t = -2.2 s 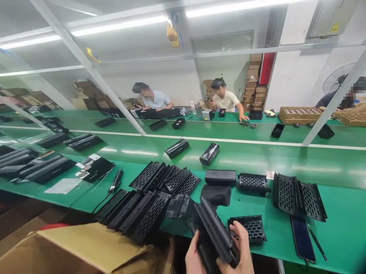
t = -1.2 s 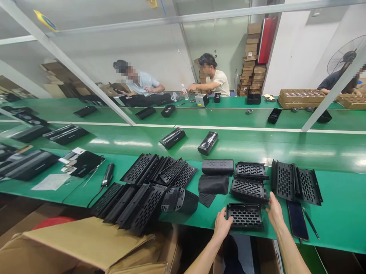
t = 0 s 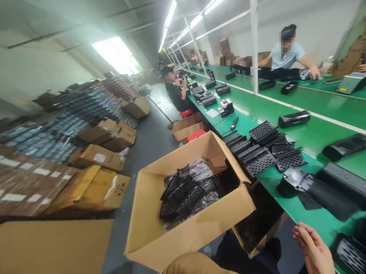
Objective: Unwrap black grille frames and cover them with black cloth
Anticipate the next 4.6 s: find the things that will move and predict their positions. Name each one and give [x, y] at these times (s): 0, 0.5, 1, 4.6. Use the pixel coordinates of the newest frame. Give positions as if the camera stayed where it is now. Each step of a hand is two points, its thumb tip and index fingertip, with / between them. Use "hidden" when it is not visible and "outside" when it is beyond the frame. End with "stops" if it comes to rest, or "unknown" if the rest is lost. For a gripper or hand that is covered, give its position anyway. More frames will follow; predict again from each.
right hand: [300, 227]/[298, 225] [219, 179]/[220, 179] [223, 177]/[227, 176] outside

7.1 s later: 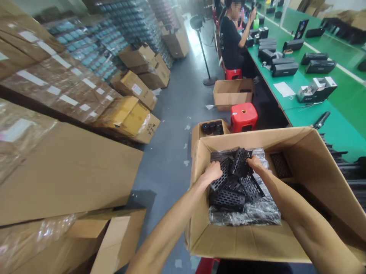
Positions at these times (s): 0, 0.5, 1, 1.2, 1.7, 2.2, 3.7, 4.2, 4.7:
bunch of black grille frames: [236, 167] [239, 179] [251, 175] [258, 175] [282, 177] [280, 181] outside outside outside
curved black grille frame: [228, 199] [228, 199] [228, 199] [228, 199] [224, 191] [224, 190] outside outside outside
left hand: [218, 171]/[219, 169] [223, 168]/[223, 166] [245, 168]/[244, 164] [256, 165]/[253, 157] [235, 212]/[245, 196] [231, 195]/[224, 175] unknown
right hand: [244, 156]/[246, 160] [251, 179]/[253, 179] [259, 167]/[255, 168] [259, 171]/[259, 169] [283, 178]/[285, 175] [283, 181]/[283, 177] outside unknown

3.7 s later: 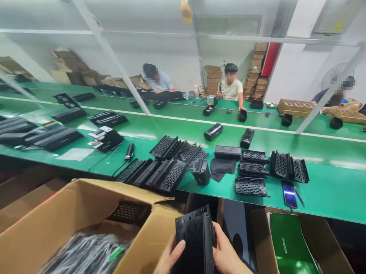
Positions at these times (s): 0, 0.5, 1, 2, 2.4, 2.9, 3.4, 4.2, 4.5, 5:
bunch of black grille frames: [197, 240] [246, 213] [249, 190] [244, 171] [251, 169] [251, 169] [252, 164] stops
curved black grille frame: [189, 244] [240, 215] [243, 193] [243, 172] [251, 170] [251, 170] hidden hidden hidden hidden
black cloth piece: [223, 166] [223, 166] [223, 166] [223, 166] [223, 166] [221, 166] [221, 164] [248, 189] [248, 194] [248, 195]
right hand: [196, 247]/[200, 224] [262, 225]/[258, 201] [260, 182]/[255, 179] [252, 156]/[249, 156] [257, 162]/[251, 160] [258, 159]/[255, 159] [250, 165]/[248, 167] [258, 185]/[261, 190] [260, 191]/[261, 193] [260, 192]/[261, 196]

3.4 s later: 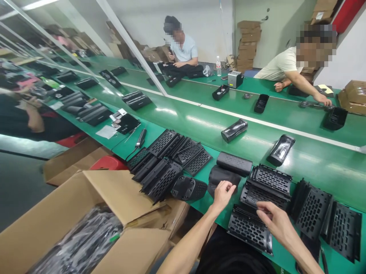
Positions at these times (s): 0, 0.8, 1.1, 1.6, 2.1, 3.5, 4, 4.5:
curved black grille frame: [250, 230] [250, 228] [250, 228] [249, 229] [249, 230] [264, 230] [263, 226] [263, 224]
black cloth piece: [224, 180] [249, 230] [249, 231] [248, 232] [247, 233] [263, 228] [262, 226] [262, 224]
left hand: [233, 186]/[231, 191] [231, 212]/[229, 216] [235, 221]/[230, 220] [233, 221]/[228, 222] [236, 221]/[228, 221] [244, 211]/[239, 208] [242, 212]/[240, 204] [240, 214]/[240, 201]
right hand: [258, 209]/[255, 204] [266, 232]/[268, 239] [267, 235]/[268, 236] [266, 234]/[267, 239] [264, 233]/[265, 234] [293, 233]/[285, 239] [291, 231]/[285, 234] [290, 228]/[285, 231]

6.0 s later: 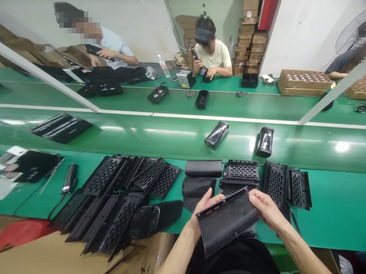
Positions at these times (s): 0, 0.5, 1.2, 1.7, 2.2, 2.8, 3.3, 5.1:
curved black grille frame: [229, 221] [207, 203] [205, 193] [208, 196] [207, 208] [216, 205] [219, 200] [232, 207]
black cloth piece: [229, 222] [207, 203] [205, 193] [211, 196] hidden hidden hidden hidden
black speaker body: [264, 142] [257, 139] [250, 137] [220, 184] [208, 202] [206, 205] [209, 200] [231, 212]
left hand: [213, 190]/[223, 202] [195, 193]/[216, 203] [185, 189]/[214, 177] [202, 196]/[218, 174] [198, 209]/[217, 175] [203, 205]/[221, 172] [208, 193]/[217, 166] [208, 220]/[199, 172]

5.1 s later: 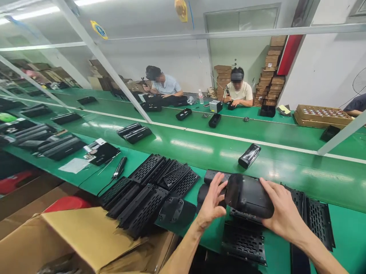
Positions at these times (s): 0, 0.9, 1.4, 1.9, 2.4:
curved black grille frame: [247, 207] [249, 218] [245, 218] [246, 216] [245, 205]
black cloth piece: hidden [249, 219] [245, 219] [246, 217] [245, 205]
black speaker body: [249, 196] [250, 204] [246, 204] stops
right hand: [260, 210]/[257, 179] [270, 218]/[273, 191] [267, 217]/[269, 192] [269, 205]/[268, 194] [268, 204]/[267, 193]

